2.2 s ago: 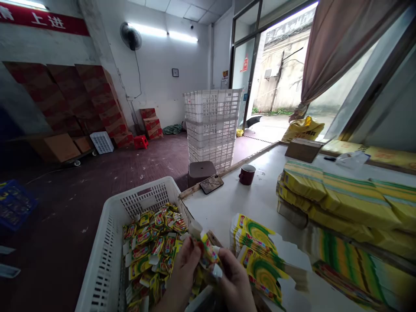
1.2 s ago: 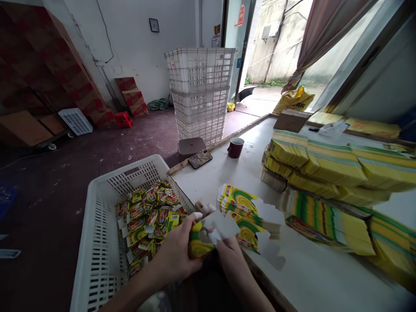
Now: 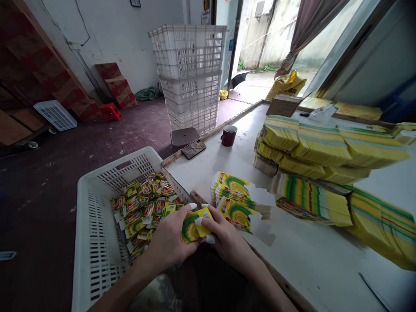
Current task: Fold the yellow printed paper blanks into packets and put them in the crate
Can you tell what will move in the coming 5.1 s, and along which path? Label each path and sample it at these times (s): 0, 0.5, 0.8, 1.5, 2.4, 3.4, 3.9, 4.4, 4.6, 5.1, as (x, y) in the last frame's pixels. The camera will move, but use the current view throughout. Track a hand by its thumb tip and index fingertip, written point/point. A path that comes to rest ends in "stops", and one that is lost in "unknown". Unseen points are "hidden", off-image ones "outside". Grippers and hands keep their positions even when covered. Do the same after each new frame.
yellow printed paper packet: (238, 215) (238, 215) (238, 215) (238, 214) (187, 224) (175, 217) (177, 217) (175, 216) (189, 214) (201, 220)
left hand: (199, 237)/(193, 208) (198, 240)/(194, 209) (198, 237)/(195, 208) (196, 235)/(193, 212) (179, 213)/(201, 207) (159, 210)/(186, 202) unknown
right hand: (208, 231)/(198, 224) (199, 243)/(196, 215) (203, 231)/(203, 206) (256, 234)/(251, 221) (211, 232)/(214, 224) (179, 237)/(190, 225) (185, 239)/(195, 220) (176, 244)/(185, 220) (190, 236)/(195, 213) (204, 226)/(209, 226)

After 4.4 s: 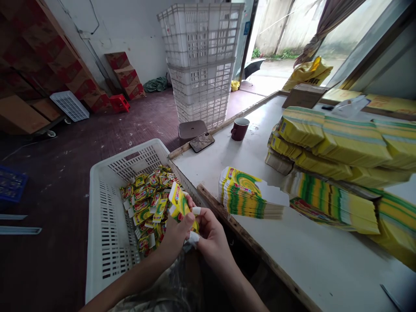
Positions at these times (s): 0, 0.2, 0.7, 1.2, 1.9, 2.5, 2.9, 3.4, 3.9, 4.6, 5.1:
yellow printed paper packet: (183, 211) (198, 209) (209, 216) (213, 216) (210, 213) (207, 216) (207, 213) (214, 227) (205, 229) (207, 222) (205, 222)
left hand: (194, 211)/(196, 201) (203, 216)/(198, 195) (207, 212)/(206, 202) (209, 213)/(208, 202) (205, 210)/(208, 202) (201, 207)/(207, 203) (186, 205)/(181, 182) (211, 243)/(212, 210) (206, 238)/(207, 207) (205, 232)/(205, 205) (205, 235)/(204, 204)
right hand: (182, 238)/(192, 215) (196, 231)/(202, 208) (211, 222)/(216, 222) (218, 219)/(211, 216) (214, 221)/(205, 209) (216, 219)/(207, 211) (227, 225)/(212, 218) (229, 220)/(226, 202) (212, 234)/(207, 207) (216, 234)/(205, 224) (211, 234)/(203, 229)

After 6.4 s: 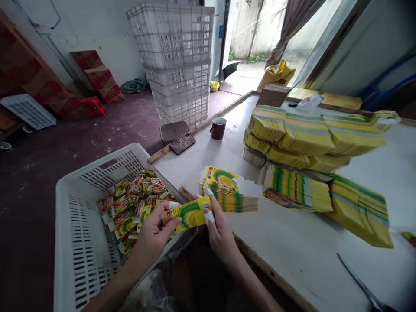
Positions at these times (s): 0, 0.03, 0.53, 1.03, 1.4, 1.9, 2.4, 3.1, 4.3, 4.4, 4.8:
yellow printed paper packet: (188, 215) (190, 215) (161, 210) (161, 210) hidden hidden hidden hidden hidden hidden hidden
yellow printed paper packet: (224, 180) (224, 180) (226, 178) (225, 180) (151, 221) (169, 214) (178, 223) (191, 230) (184, 225) stops
left hand: (181, 216)/(179, 209) (182, 217)/(180, 209) (160, 202)/(145, 190) (186, 223)/(186, 204) (136, 212)/(159, 209) (170, 209)/(172, 206) (182, 243)/(173, 197) (186, 248)/(191, 219) (190, 237)/(186, 212) stops
right hand: (209, 209)/(206, 191) (208, 208)/(203, 192) (235, 189)/(237, 176) (233, 195)/(240, 180) (159, 257)/(169, 232) (181, 226)/(181, 220) (195, 228)/(182, 233) (192, 223)/(188, 201) (195, 236)/(187, 225) (194, 235)/(185, 224) (195, 237)/(190, 230)

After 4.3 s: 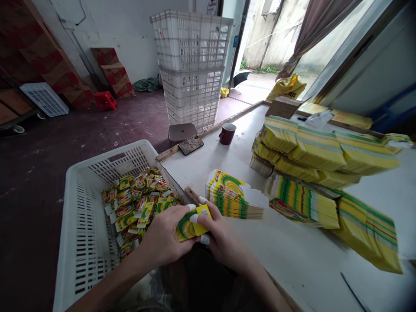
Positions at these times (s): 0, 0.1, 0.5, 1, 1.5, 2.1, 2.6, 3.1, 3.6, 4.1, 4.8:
yellow printed paper packet: (191, 224) (192, 225) (192, 226) (194, 222) (174, 198) hidden hidden hidden hidden hidden hidden
yellow printed paper packet: (232, 185) (232, 185) (232, 185) (232, 185) (233, 186) (193, 205) (191, 208) (194, 217) (186, 230) (204, 221) (195, 228)
left hand: (197, 236)/(194, 211) (198, 236)/(195, 212) (195, 238)/(194, 211) (194, 232)/(195, 208) (180, 216)/(177, 193) (186, 231)/(194, 206) (184, 213)/(189, 202) (188, 212)/(192, 215) (170, 211)/(171, 188) (197, 239)/(194, 210) (191, 237)/(194, 206)
right hand: (202, 236)/(195, 224) (201, 235)/(193, 223) (202, 237)/(198, 229) (205, 219)/(206, 198) (238, 200)/(239, 188) (207, 222)/(216, 202) (189, 229)/(191, 212) (196, 233)/(197, 225) (203, 233)/(191, 233) (221, 223)/(224, 202) (199, 226)/(195, 203)

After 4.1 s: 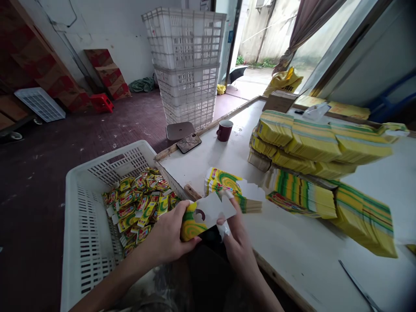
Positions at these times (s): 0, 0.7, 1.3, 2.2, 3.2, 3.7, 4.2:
yellow printed paper packet: (202, 217) (194, 224) (194, 223) hidden hidden hidden hidden
yellow printed paper packet: (226, 181) (226, 181) (226, 181) (227, 181) (162, 214) (167, 218) (172, 215)
left hand: (196, 235)/(192, 207) (190, 234)/(191, 203) (196, 234)/(192, 207) (189, 223)/(185, 200) (150, 204)/(178, 202) unknown
right hand: (218, 218)/(221, 197) (197, 222)/(192, 200) (202, 235)/(194, 228) (238, 194)/(238, 182) (169, 240)/(181, 220) (174, 248)/(188, 222) (170, 245)/(182, 220)

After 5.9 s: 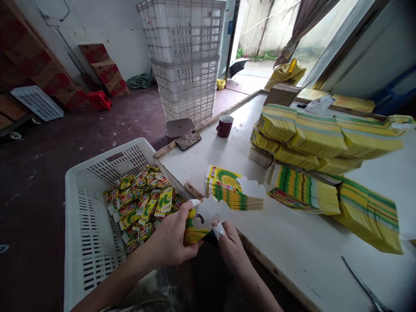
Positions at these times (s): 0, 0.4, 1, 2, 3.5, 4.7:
yellow printed paper packet: (201, 221) (193, 227) (193, 223) (167, 197) hidden hidden
yellow printed paper packet: (228, 179) (228, 179) (228, 179) (226, 180) (180, 210) (201, 219)
left hand: (196, 241)/(197, 206) (189, 241)/(195, 216) (195, 234)/(193, 209) (193, 228)/(190, 202) (170, 206)/(181, 205) (196, 234)/(198, 206)
right hand: (211, 220)/(209, 200) (193, 228)/(189, 205) (200, 233)/(193, 214) (244, 194)/(239, 180) (181, 229)/(187, 215) (221, 206)/(199, 198)

